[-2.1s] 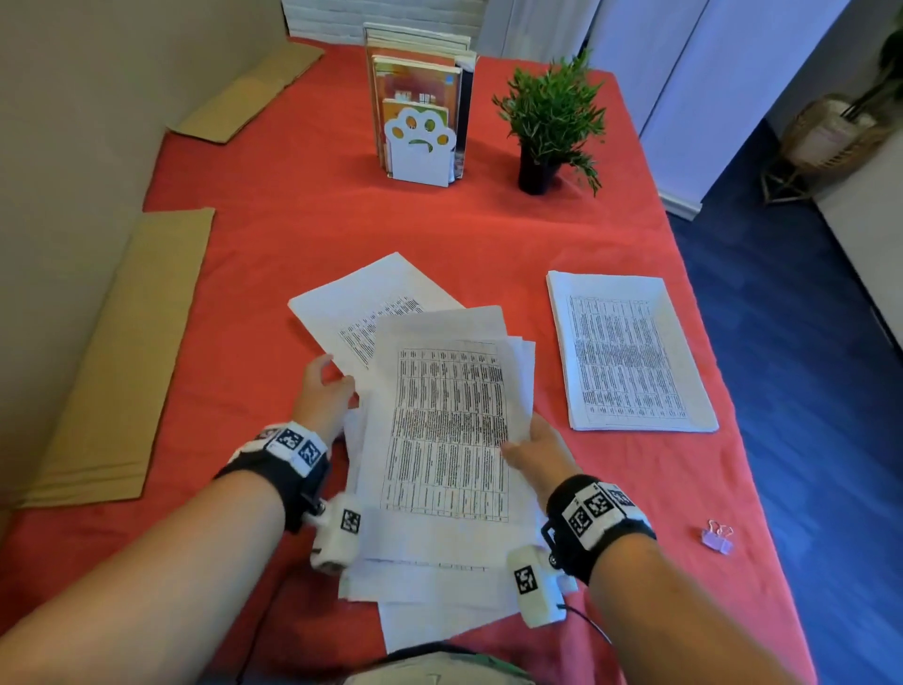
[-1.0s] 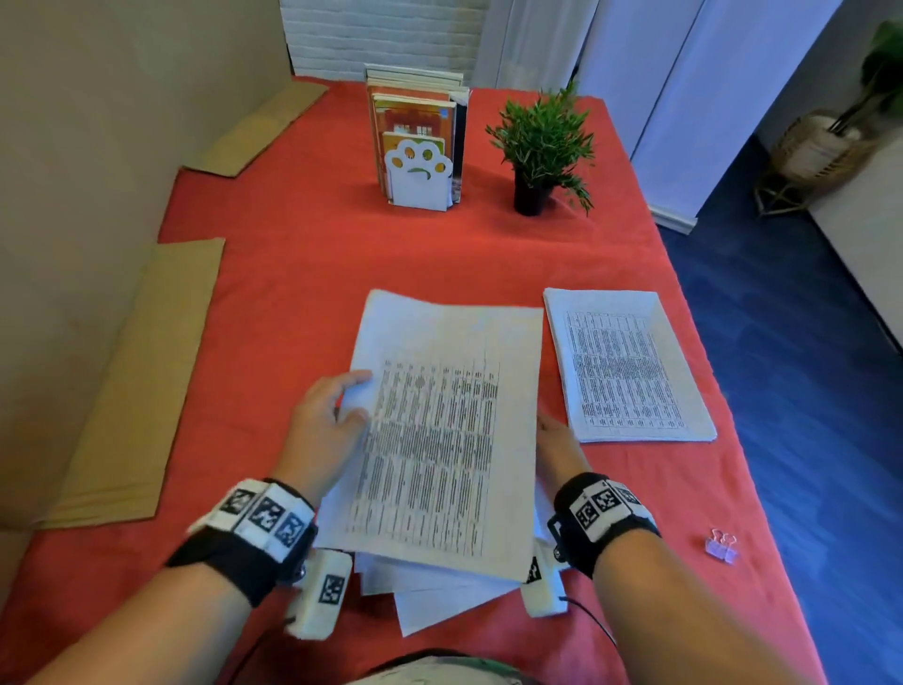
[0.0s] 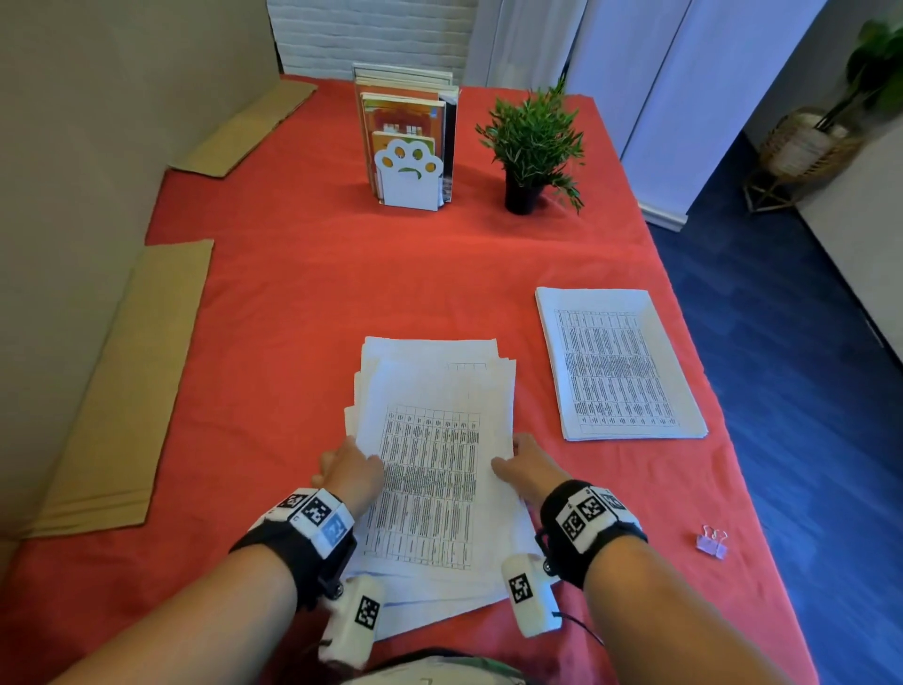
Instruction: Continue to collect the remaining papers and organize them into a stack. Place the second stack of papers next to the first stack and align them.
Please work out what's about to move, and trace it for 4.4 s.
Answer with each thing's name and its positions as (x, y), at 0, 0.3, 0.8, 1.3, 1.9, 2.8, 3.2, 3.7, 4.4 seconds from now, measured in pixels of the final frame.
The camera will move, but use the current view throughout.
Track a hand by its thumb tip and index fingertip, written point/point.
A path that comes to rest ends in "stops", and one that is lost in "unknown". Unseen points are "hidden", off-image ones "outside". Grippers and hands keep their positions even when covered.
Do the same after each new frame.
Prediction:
loose pile of printed papers: (435, 473) (433, 475) (448, 312) (446, 385) (450, 397) (443, 395) (422, 389) (430, 410) (466, 454)
left hand: (370, 456)/(353, 439) (376, 451)/(363, 455) (367, 370)/(342, 320) (371, 373)/(343, 341) (353, 325)/(330, 306) (392, 403)/(369, 385) (360, 406)/(360, 386) (386, 419)/(369, 394) (417, 447)/(395, 431)
right hand: (496, 462)/(500, 449) (509, 478)/(490, 456) (517, 385)/(522, 336) (512, 416)/(509, 360) (536, 396)/(566, 306) (511, 388)/(510, 364) (518, 374)/(490, 361) (511, 407)/(500, 380) (681, 418)/(698, 402)

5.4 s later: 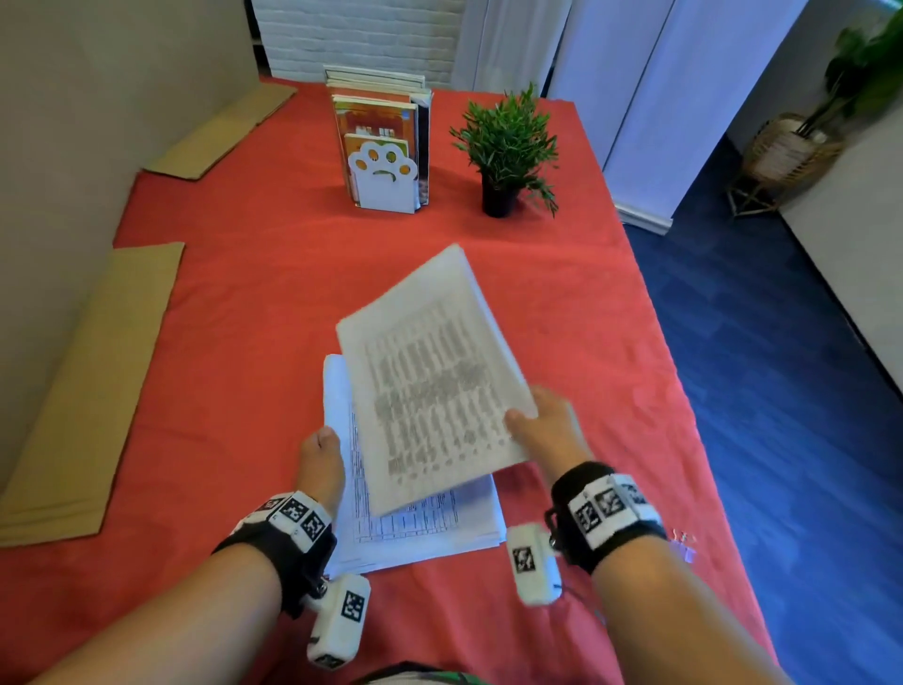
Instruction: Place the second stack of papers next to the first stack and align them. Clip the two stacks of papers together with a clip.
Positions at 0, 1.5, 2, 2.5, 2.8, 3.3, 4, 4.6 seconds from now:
loose pile of printed papers: (416, 520) (408, 414) (407, 414) (421, 447) (421, 520) (420, 527) (412, 526) (406, 532)
purple binder clip: (683, 549) (683, 549) (683, 549) (683, 549) (683, 549) (576, 530) (425, 504) (422, 505)
left hand: (330, 433)/(345, 437) (334, 398)/(299, 360) (322, 377)/(273, 323) (353, 417)/(349, 388) (354, 480)/(352, 465) (348, 489)/(345, 470) (356, 486)/(338, 441) (394, 418)/(394, 412)
right hand: (510, 413)/(507, 397) (485, 427)/(513, 378) (497, 419)/(531, 335) (497, 414)/(503, 397) (514, 484)/(503, 464) (675, 560)/(677, 540) (438, 500)/(432, 504) (429, 503)/(431, 508)

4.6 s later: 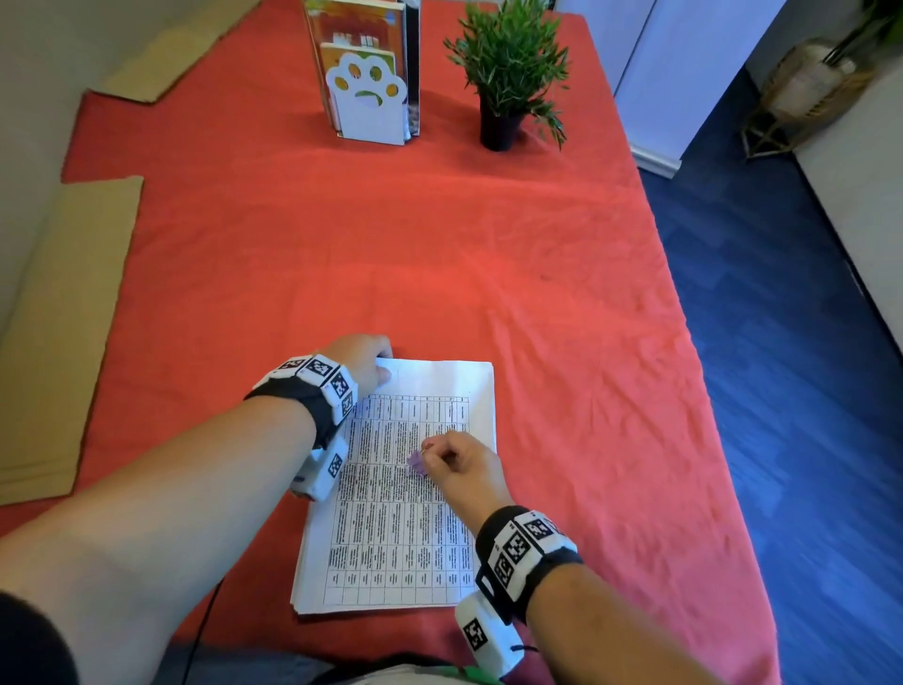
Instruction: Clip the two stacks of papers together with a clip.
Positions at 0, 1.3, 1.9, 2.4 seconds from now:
loose pile of printed papers: (401, 487) (398, 497) (401, 499) (385, 406)
purple binder clip: (418, 462) (389, 375) (396, 383) (300, 303)
left hand: (386, 371)/(386, 364) (384, 374)/(380, 378) (386, 378)/(381, 386) (299, 315)/(293, 320)
right hand: (425, 459)/(426, 464) (409, 384)/(414, 385) (434, 381)/(454, 313) (489, 445)/(484, 451)

